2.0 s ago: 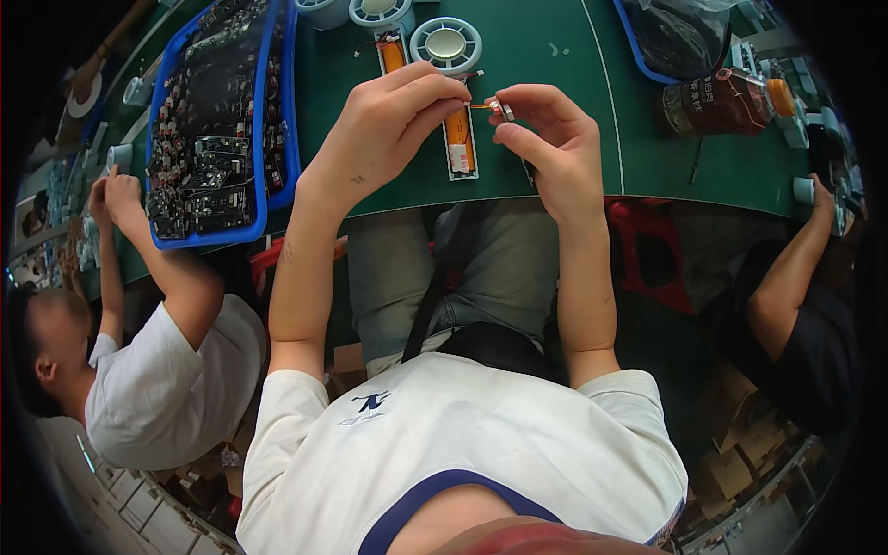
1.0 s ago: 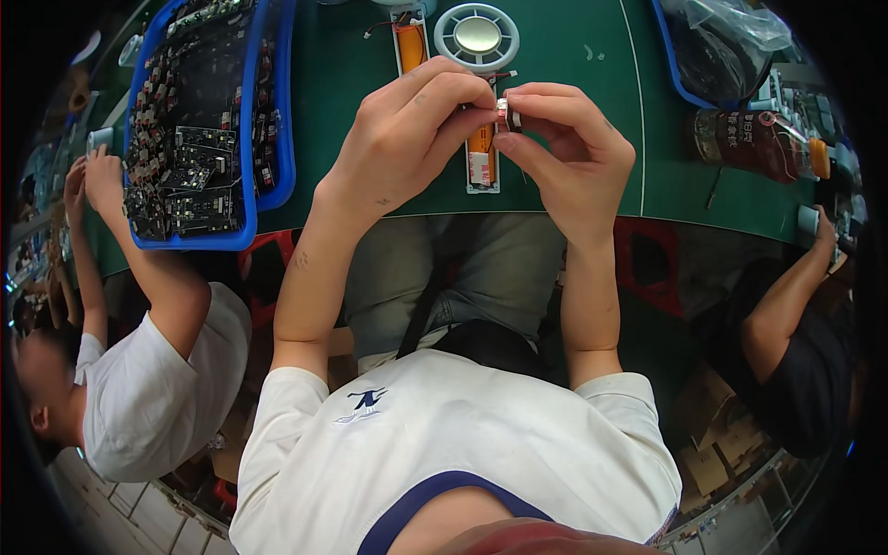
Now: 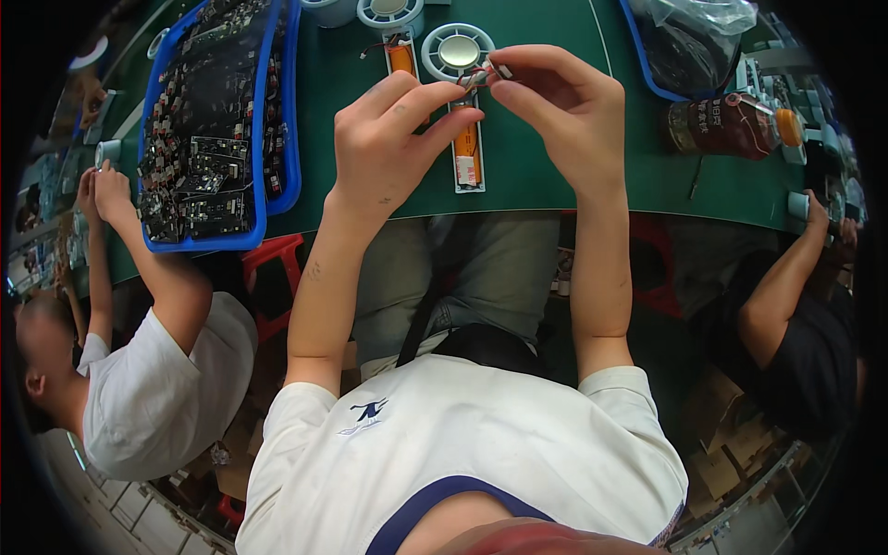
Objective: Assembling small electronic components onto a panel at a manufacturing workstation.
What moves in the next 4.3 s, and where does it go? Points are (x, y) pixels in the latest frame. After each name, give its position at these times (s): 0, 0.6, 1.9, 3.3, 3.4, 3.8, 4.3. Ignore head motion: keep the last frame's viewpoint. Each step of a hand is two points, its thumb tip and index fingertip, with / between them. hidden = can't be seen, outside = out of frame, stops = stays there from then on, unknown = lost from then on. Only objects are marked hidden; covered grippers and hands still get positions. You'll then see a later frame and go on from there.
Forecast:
black circuit board: (502, 75) (487, 60) (504, 137) (494, 140) (493, 140) (496, 139) (509, 142)
left hand: (475, 118)/(466, 87) (474, 91)/(477, 79) (485, 123)/(477, 110) (478, 134)/(481, 116) (477, 133)/(477, 117) (478, 134)/(478, 117) (457, 116)/(456, 92)
right hand: (492, 95)/(490, 61) (488, 74)/(488, 52) (491, 142)/(496, 106) (493, 148)/(488, 119) (493, 151)/(487, 123) (493, 148)/(486, 121) (488, 110)/(478, 90)

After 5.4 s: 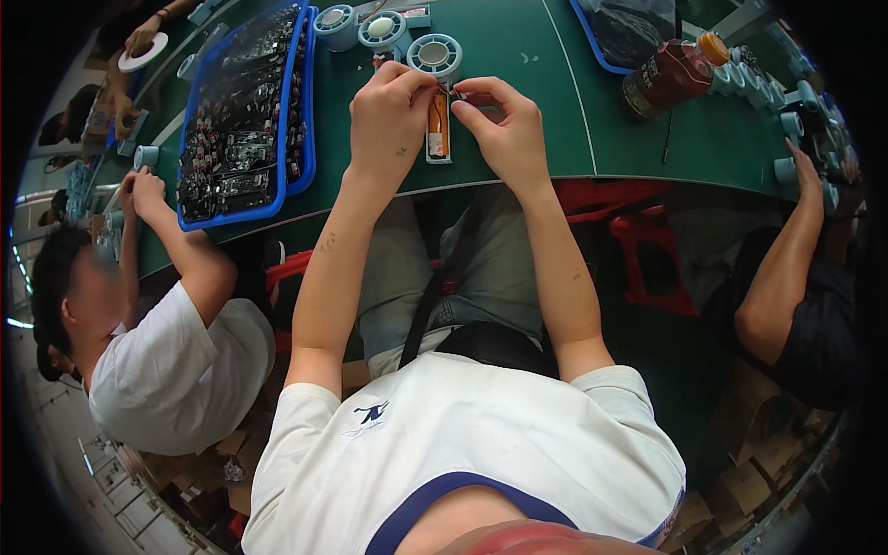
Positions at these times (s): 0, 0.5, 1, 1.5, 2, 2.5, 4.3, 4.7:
black circuit board: (475, 103) (471, 109) (456, 84) (447, 104) (456, 108) (455, 95) hidden hidden
light blue fan housing with battery: (437, 94) (437, 94) (437, 94) (417, 90) (407, 95) (400, 87) outside outside
light blue fan housing with battery: hidden hidden hidden hidden hidden outside outside (497, 22)
left hand: (431, 86)/(429, 82) (434, 106)/(437, 94) (441, 105)/(438, 101) (432, 147)/(428, 135) (436, 167)/(433, 146) (433, 171)/(432, 151) (472, 189)/(468, 177) (470, 187)/(467, 175)
right hand: (455, 104)/(457, 90) (460, 105)/(459, 81) (457, 86)/(462, 73) (444, 91)/(451, 79) (453, 92)/(464, 84) (454, 92)/(472, 90) outside (475, 3)/(525, 3)

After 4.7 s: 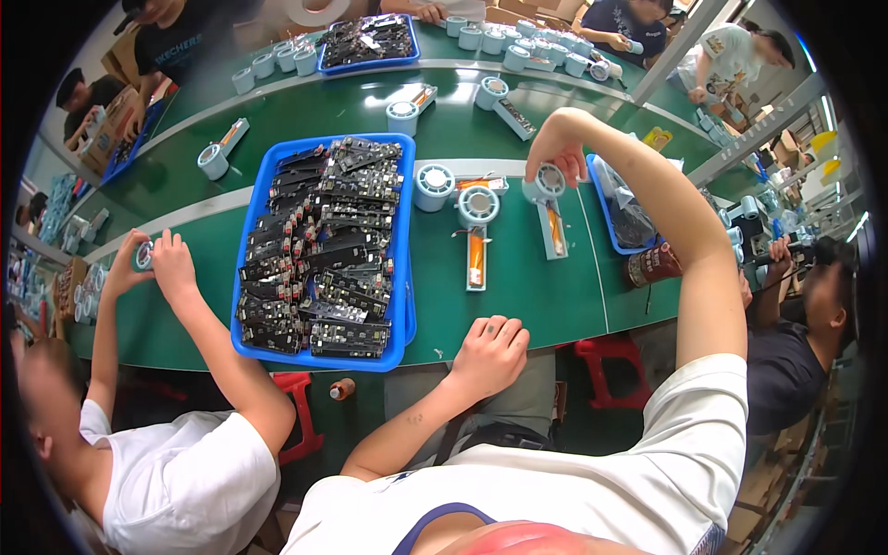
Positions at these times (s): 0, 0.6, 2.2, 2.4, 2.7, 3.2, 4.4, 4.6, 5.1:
light blue fan housing with battery: (409, 111) (426, 111) hidden hidden (570, 258) (570, 258) (570, 258) (570, 258) (570, 248)
light blue fan housing with battery: (221, 150) (221, 150) hidden hidden hidden hidden (585, 234) (583, 218) (583, 218)
left hand: (520, 346)/(520, 337) (521, 344)/(520, 337) (247, 498)/(281, 506) (234, 495)/(259, 501) (262, 534)/(283, 548) outside outside outside (496, 416)/(489, 428)
right hand: (526, 181)/(558, 183) (442, 121)/(403, 98) unknown

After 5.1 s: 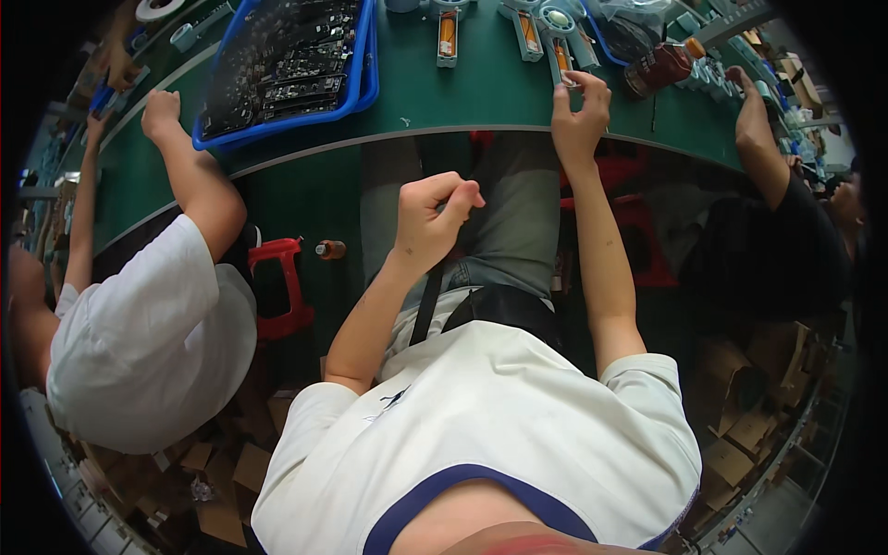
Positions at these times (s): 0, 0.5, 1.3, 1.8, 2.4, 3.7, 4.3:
light blue fan housing with battery: (448, 22) (458, 29) (467, 55) (474, 56) stops
black circuit board: hidden hidden hidden hidden (302, 64) (301, 62) (293, 14)
left hand: (476, 186)/(472, 213) (332, 65)/(331, 57) (312, 71)/(318, 52) (318, 77)/(326, 57) (320, 71)/(321, 58) (312, 72)/(309, 55) (304, 11)/outside
right hand: (556, 80)/(567, 69) (441, 67)/(443, 50) (451, 103)/(451, 83) (482, 55)/(480, 45) (490, 52)/(485, 47) (494, 63)/(492, 55) (484, 74)/(483, 59)

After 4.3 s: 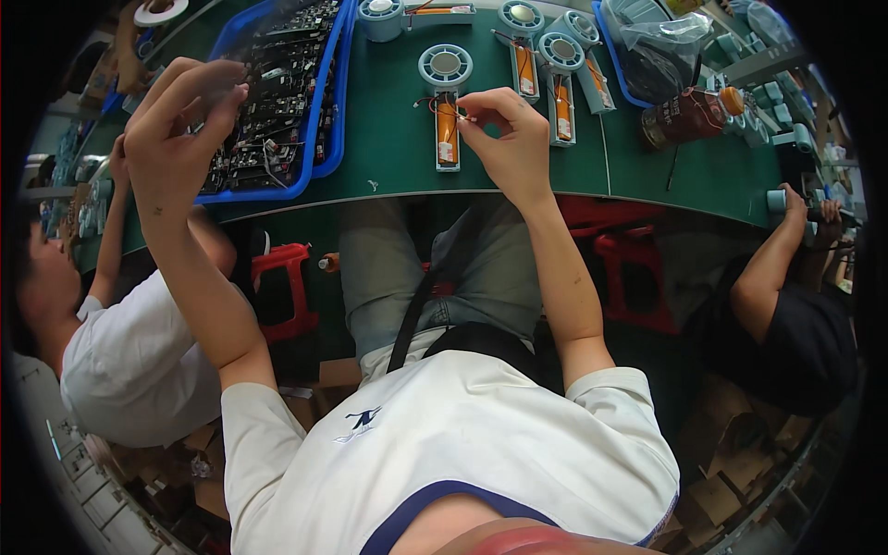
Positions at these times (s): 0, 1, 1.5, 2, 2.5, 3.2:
black circuit board: (222, 94) (379, 262) (245, 103) (411, 104) (409, 108) (412, 116)
left hand: (235, 87)/(238, 63) (391, 270)/(379, 253) (275, 116)/(258, 93) (439, 108)/(429, 76) (422, 103)/(406, 65) (428, 112)/(427, 93)
right hand: (461, 121)/(459, 104) (460, 123)/(458, 106) (453, 93)/(447, 76) (458, 87)/(453, 78) (437, 105)/(435, 93) (436, 104)/(436, 95)

